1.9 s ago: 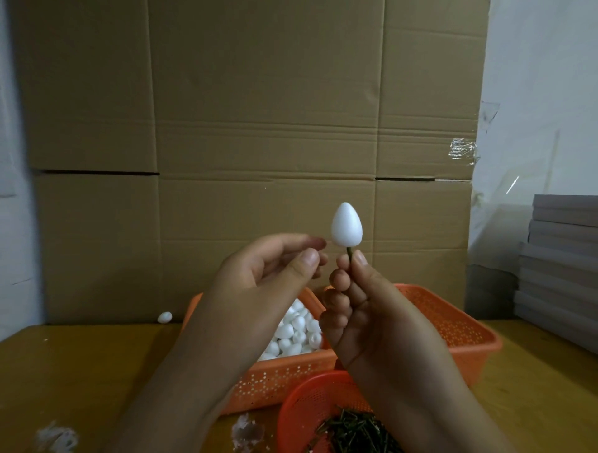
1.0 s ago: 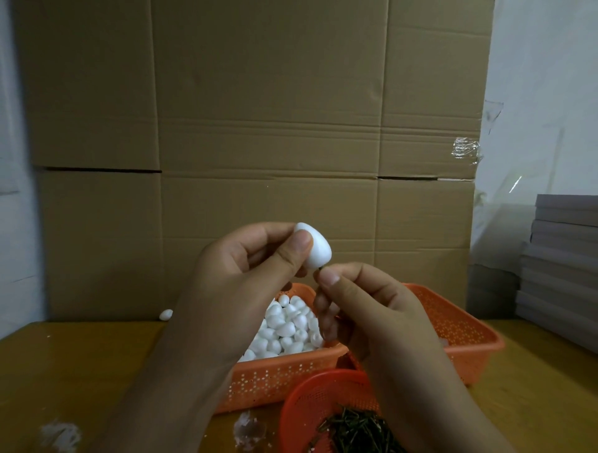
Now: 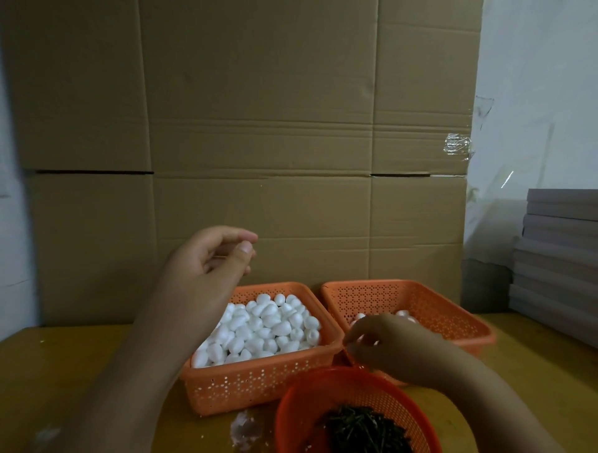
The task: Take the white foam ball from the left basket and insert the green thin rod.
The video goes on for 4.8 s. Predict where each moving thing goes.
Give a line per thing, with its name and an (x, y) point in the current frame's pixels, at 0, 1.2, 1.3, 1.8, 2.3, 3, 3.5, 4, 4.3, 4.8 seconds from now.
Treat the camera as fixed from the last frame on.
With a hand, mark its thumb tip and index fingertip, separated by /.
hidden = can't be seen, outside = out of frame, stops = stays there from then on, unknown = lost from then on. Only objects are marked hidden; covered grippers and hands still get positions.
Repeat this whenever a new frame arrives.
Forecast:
white foam egg: hidden hidden hidden (307, 278) (369, 232) (350, 246) (266, 245) hidden hidden hidden
left hand: (247, 242)/(264, 235) (218, 219)/(238, 214) (222, 223)/(242, 217) (232, 231)/(252, 226) (260, 237)/(283, 232) (308, 262)/(310, 222) (250, 215)/(289, 230) unknown
right hand: (344, 343)/(337, 344) (304, 332)/(300, 310) (305, 338)/(303, 316) (301, 283)/(301, 262) (391, 211)/(351, 209) (369, 228)/(329, 236) (302, 317)/(295, 326) unknown

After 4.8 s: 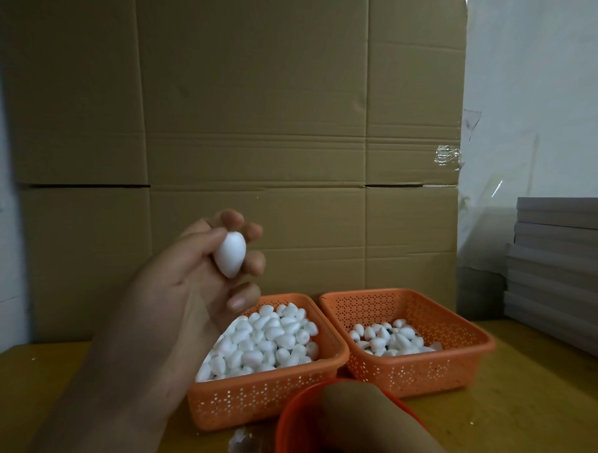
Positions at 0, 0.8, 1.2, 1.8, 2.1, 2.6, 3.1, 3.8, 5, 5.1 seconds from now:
white foam egg: hidden (260, 246) (253, 245) (249, 233) (258, 242) (284, 252) (295, 259) (306, 268) (300, 264) (300, 265)
thin green rod: hidden hidden hidden hidden hidden hidden (349, 268) (329, 273) (326, 268) (325, 269)

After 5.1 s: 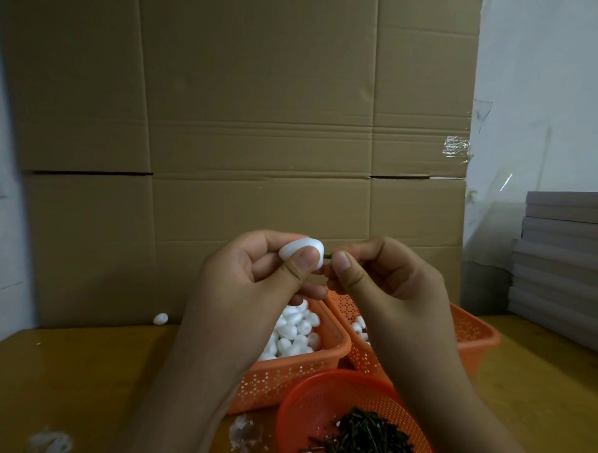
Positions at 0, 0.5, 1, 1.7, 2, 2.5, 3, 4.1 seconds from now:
white foam egg: (303, 252) (316, 265) (338, 253) (337, 260) (337, 264) (395, 297) hidden hidden
thin green rod: (329, 257) (291, 278) (317, 256) (316, 262) (321, 267) hidden hidden hidden
left hand: (321, 255)/(318, 244) (346, 279)/(337, 256) (327, 267)/(328, 249) (315, 257)/(313, 272) (318, 263)/(322, 257) (262, 257)/(272, 266) (217, 226)/(237, 227) (188, 213)/(211, 215)
right hand: (337, 260)/(329, 263) (315, 259)/(316, 240) (359, 253)/(328, 235) (351, 263)/(331, 242) (351, 265)/(330, 254) (386, 297)/(391, 279) (325, 323)/(312, 321) (284, 306)/(285, 318)

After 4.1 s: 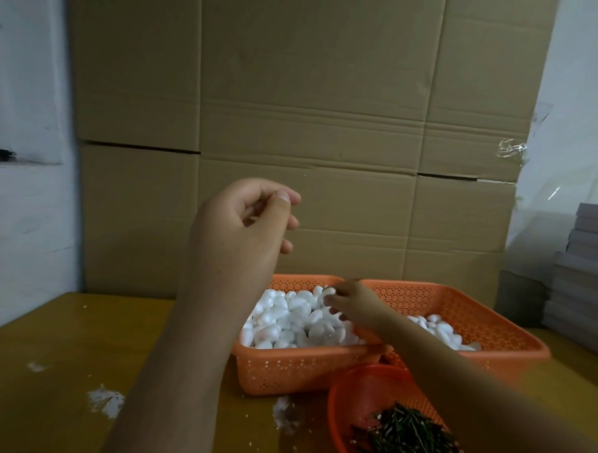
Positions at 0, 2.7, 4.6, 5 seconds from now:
white foam egg: hidden (476, 211) (418, 245) (396, 240)
left hand: (276, 195)/(303, 199) (408, 216)/(435, 159) (459, 243)/(444, 239) (436, 240)/(415, 238)
right hand: (327, 296)/(327, 308) (467, 233)/(471, 176) (437, 232)/(427, 197) (496, 215)/(462, 195)

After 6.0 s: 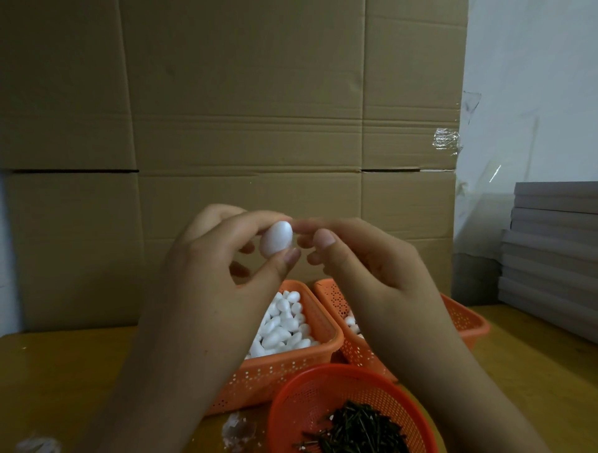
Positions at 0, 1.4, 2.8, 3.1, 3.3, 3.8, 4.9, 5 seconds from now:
white foam egg: (277, 239) (282, 239) (281, 226) (280, 227) (280, 228) (279, 230) (300, 251) (298, 250)
thin green rod: hidden hidden hidden hidden hidden (327, 260) (320, 243) (318, 242)
left hand: (310, 238)/(303, 224) (310, 243)/(300, 219) (307, 241)/(297, 205) unknown
right hand: (316, 238)/(286, 234) (332, 222)/(314, 195) unknown

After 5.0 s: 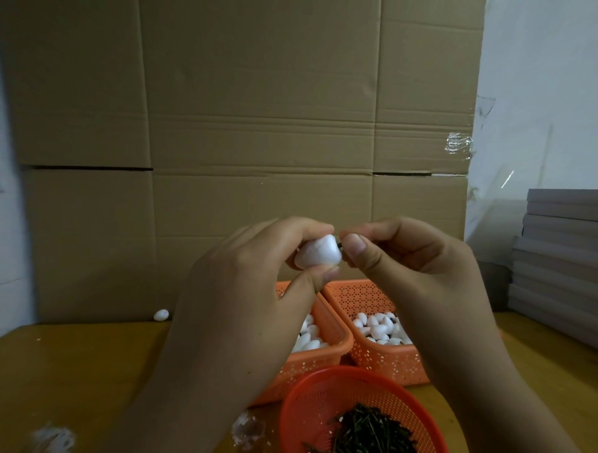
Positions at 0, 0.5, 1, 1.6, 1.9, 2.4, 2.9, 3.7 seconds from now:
white foam egg: (320, 252) (317, 225) (325, 218) (331, 224) (327, 232) (312, 221) (305, 226) (327, 258)
thin green rod: (340, 245) (330, 248) (331, 249) (332, 251) (327, 258) hidden hidden (347, 265)
left hand: (342, 272)/(340, 224) (327, 246)/(326, 202) (329, 253)/(338, 225) (318, 252)/(340, 252) (332, 229)/(343, 234) (325, 244)/(316, 221) (313, 234)/(326, 216) (297, 224)/(295, 206)
right hand: (353, 245)/(344, 239) (340, 256)/(323, 248) (320, 255)/(303, 262) (317, 249)/(318, 270) (315, 256)/(320, 274) (309, 247)/(295, 262) (309, 250)/(292, 268) (342, 257)/(343, 283)

